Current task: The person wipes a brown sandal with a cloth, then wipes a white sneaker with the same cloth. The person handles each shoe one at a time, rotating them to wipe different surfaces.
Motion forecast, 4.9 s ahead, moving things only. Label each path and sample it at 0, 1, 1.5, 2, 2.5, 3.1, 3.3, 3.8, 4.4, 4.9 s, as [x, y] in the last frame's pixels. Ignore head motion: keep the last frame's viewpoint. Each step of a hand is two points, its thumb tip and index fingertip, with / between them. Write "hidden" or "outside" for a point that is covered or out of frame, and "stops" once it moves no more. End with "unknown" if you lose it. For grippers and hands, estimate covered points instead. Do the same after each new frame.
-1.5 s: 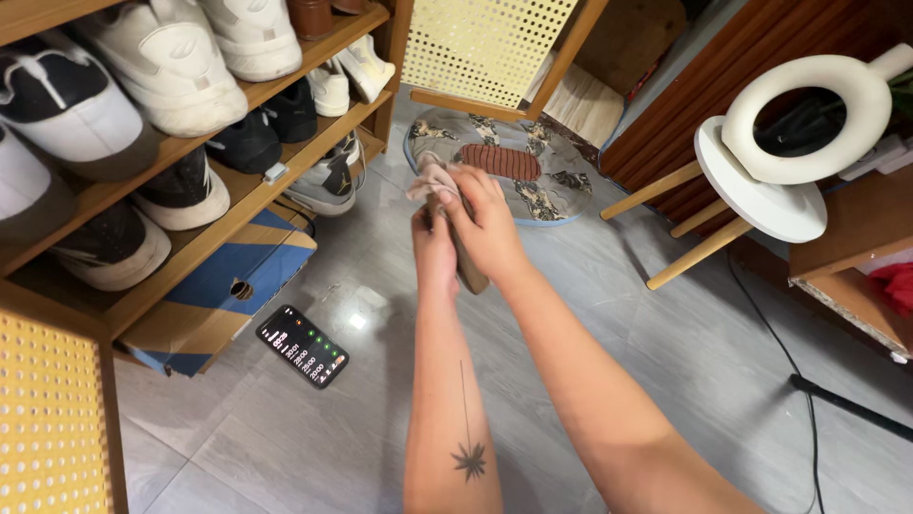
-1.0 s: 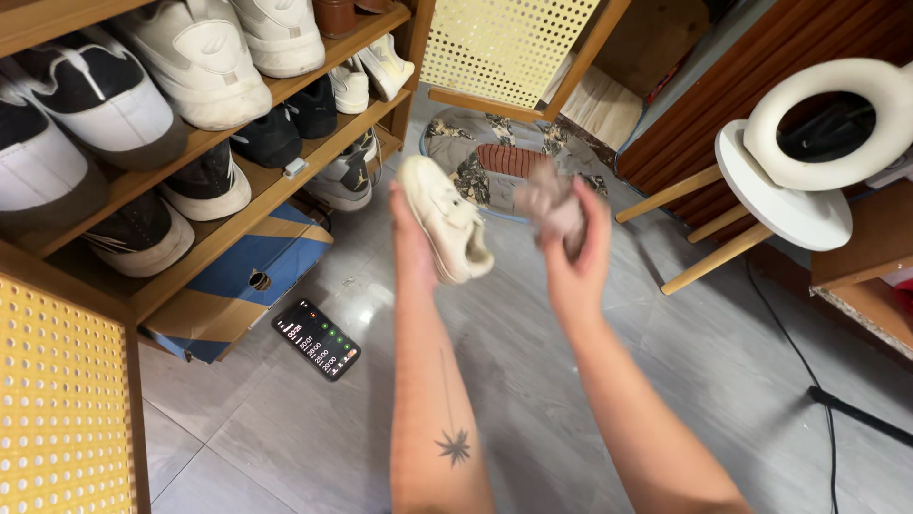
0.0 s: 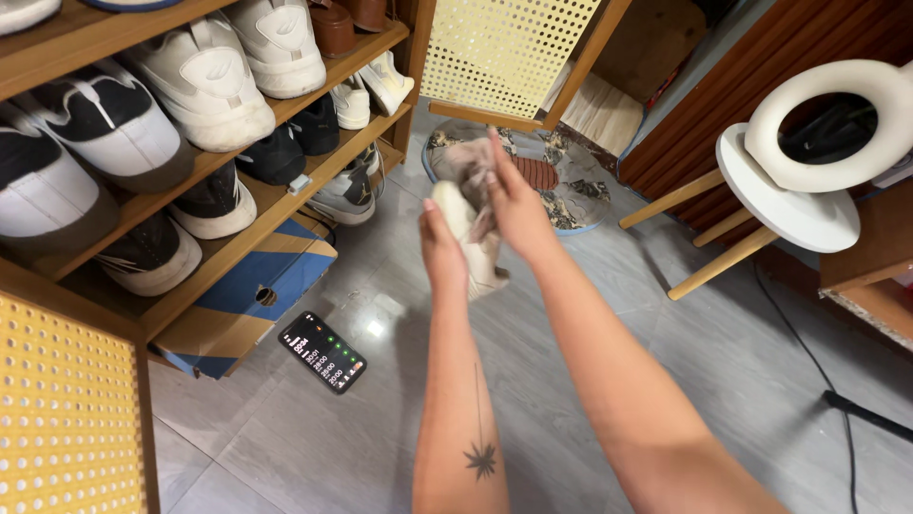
small white sneaker with brown sole: [468, 238] [482, 249] [451, 237] [464, 248] [453, 263] [442, 257] [448, 263] [442, 283] [432, 288] [439, 280]
grayish-pink cloth: [471, 174] [454, 176] [515, 156] [446, 154] [462, 192] [509, 326] [504, 329] [500, 320] [489, 342] [477, 273]
left hand: [431, 209]/[441, 203] [448, 198]/[478, 206] [388, 207]/[448, 194] [424, 198]/[459, 194] [419, 209]/[452, 210] [401, 219]/[431, 210] [408, 228]/[436, 223] [409, 246]/[437, 242] [408, 260]/[433, 252] [414, 244]/[440, 241]
right hand: [481, 183]/[483, 152] [465, 167]/[463, 157] [515, 148]/[535, 122] [480, 183]/[454, 132] [490, 213]/[477, 164] [527, 328]/[518, 304] [526, 309]/[551, 295] [498, 304]/[500, 295] [488, 330]/[487, 331] [467, 280]/[476, 262]

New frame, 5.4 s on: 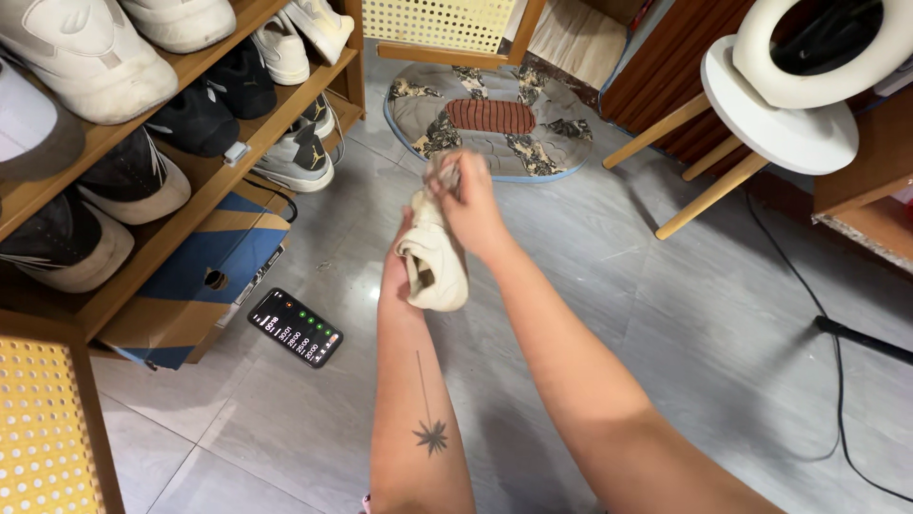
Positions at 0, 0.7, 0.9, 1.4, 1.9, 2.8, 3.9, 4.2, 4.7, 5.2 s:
small white sneaker with brown sole: [432, 254] [402, 251] [453, 260] [436, 237] [435, 207] [478, 208] [491, 249] [465, 227] [472, 204] [457, 221]
grayish-pink cloth: [444, 177] [433, 240] [447, 155] [472, 277] [499, 197] [498, 161] [527, 210] [532, 234] [524, 223] [504, 224]
left hand: [405, 209]/[432, 210] [376, 217]/[403, 213] [424, 207]/[450, 209] [383, 209]/[408, 207] [372, 187]/[417, 169] [464, 175]/[447, 173] [486, 212]/[454, 205] [437, 200]/[411, 202] [449, 191]/[419, 192] [440, 206]/[419, 210]
right hand: [436, 187]/[445, 170] [429, 247]/[425, 231] [449, 168]/[449, 149] [465, 280]/[465, 266] [489, 210]/[520, 176] [512, 216]/[506, 169] [528, 245]/[533, 205] [539, 267]/[525, 242] [535, 262]/[521, 243] [512, 270]/[500, 245]

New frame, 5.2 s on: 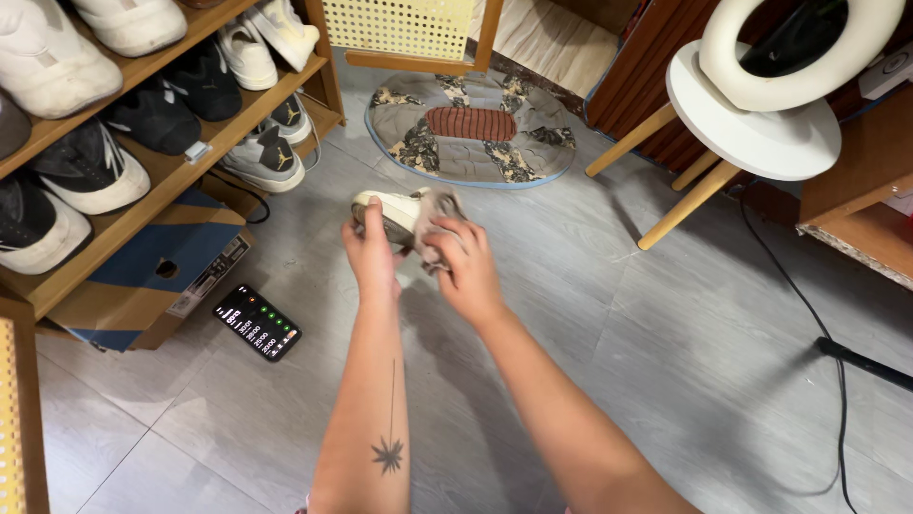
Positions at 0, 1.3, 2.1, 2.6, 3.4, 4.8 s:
small white sneaker with brown sole: [399, 221] [427, 272] [418, 274] [381, 251] [422, 262] [415, 262]
grayish-pink cloth: [437, 223] [422, 223] [427, 232] [451, 248] [447, 240] [438, 225]
left hand: [377, 207]/[367, 211] [386, 206]/[429, 204] [395, 215]/[424, 222] [345, 208]/[382, 207] [396, 206]/[427, 211] [367, 200]/[408, 195]
right hand: [447, 268]/[431, 244] [429, 253]/[417, 225] [438, 232]/[437, 212] [445, 244]/[440, 226] [471, 212]/[449, 211] [442, 241]/[435, 208]

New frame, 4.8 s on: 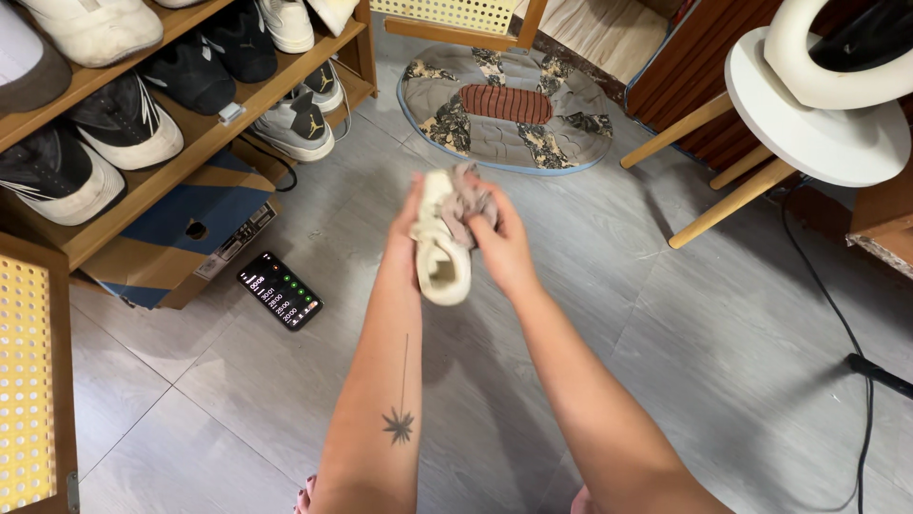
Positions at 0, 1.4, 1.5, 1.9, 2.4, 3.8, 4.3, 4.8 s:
small white sneaker with brown sole: [441, 240] [466, 161] [449, 162] [443, 181] [458, 184] [404, 200] [453, 238] [395, 223]
grayish-pink cloth: [468, 203] [529, 141] [510, 148] [492, 178] [519, 182] [448, 223] [469, 196] [456, 266]
left hand: [397, 172]/[438, 169] [451, 159]/[431, 147] [423, 160]/[410, 150] [415, 190]/[394, 179] [430, 175]/[399, 154] [365, 158]/[358, 166] [447, 178]/[430, 179] [382, 172]/[353, 175]
right hand: [471, 219]/[466, 184] [495, 213]/[498, 167] [492, 227]/[476, 185] [487, 240]/[471, 196] [510, 230]/[501, 185] [455, 276]/[438, 244] [464, 208]/[464, 174] [461, 260]/[454, 239]

